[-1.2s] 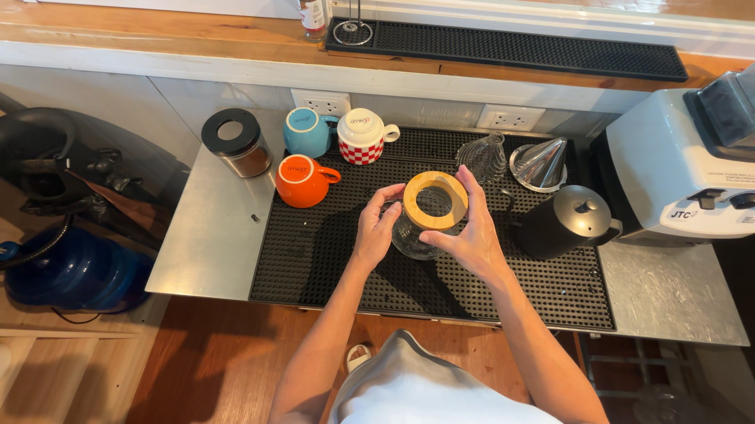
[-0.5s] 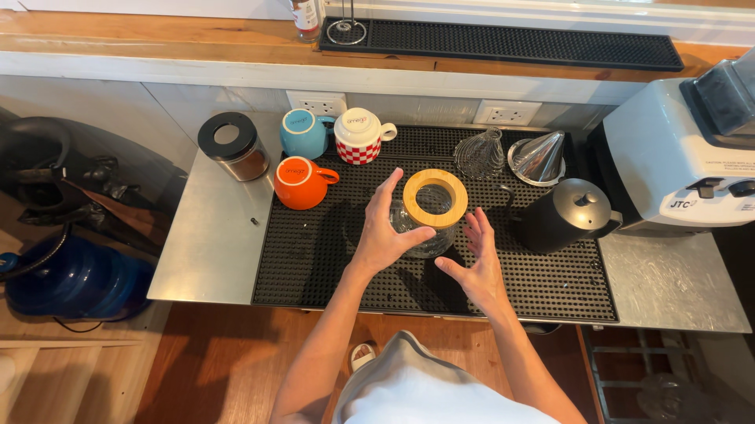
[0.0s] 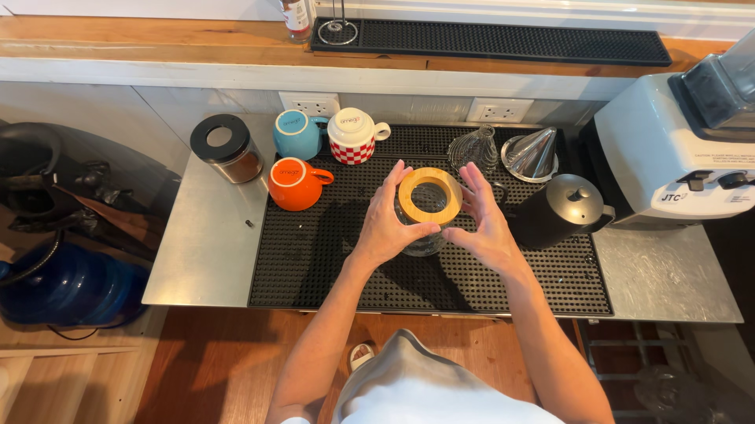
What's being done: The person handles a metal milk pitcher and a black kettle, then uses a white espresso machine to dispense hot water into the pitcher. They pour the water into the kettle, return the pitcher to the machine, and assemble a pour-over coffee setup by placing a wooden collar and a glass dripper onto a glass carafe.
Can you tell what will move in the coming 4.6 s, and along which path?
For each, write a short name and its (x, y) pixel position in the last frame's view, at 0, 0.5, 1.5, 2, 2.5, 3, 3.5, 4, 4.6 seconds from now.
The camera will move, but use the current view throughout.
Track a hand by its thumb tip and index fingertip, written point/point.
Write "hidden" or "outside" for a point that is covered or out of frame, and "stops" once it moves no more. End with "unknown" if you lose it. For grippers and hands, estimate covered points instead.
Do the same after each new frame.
ribbed glass dripper cone: (473, 151) (473, 151) (473, 151) (473, 151) (477, 156) (473, 161) (470, 158) (491, 115) (461, 166)
left hand: (437, 230)/(398, 160) (437, 229)/(398, 162) (432, 233)/(397, 165) (436, 231)/(395, 162) (437, 231)/(396, 162) (437, 231)/(399, 164) (441, 229)/(408, 170) stops
right hand: (445, 233)/(472, 163) (442, 234)/(467, 163) (520, 158)/(528, 119) (484, 151)/(480, 118) (484, 153)/(481, 130) (473, 169)/(481, 140) (469, 183)/(470, 145) (509, 125)/(499, 83) (454, 213)/(481, 131)

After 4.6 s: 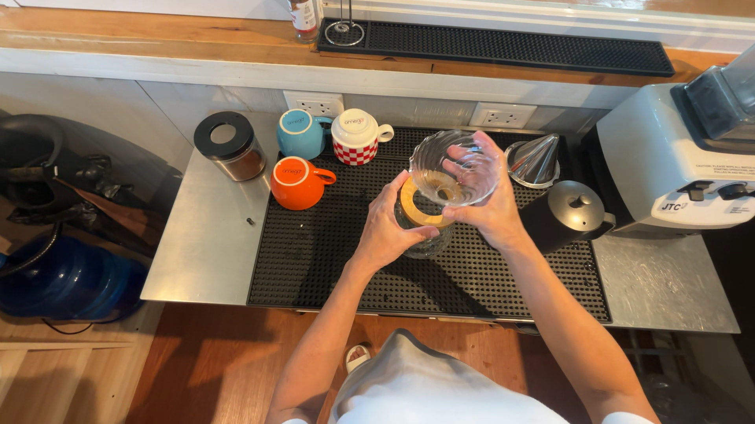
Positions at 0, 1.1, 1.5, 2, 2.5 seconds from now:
ribbed glass dripper cone: (454, 168) (435, 184) stops
right hand: (448, 216)/(477, 134) (433, 225)/(464, 151) (436, 228)/(468, 150) (434, 226)/(472, 155) (432, 227)/(477, 156)

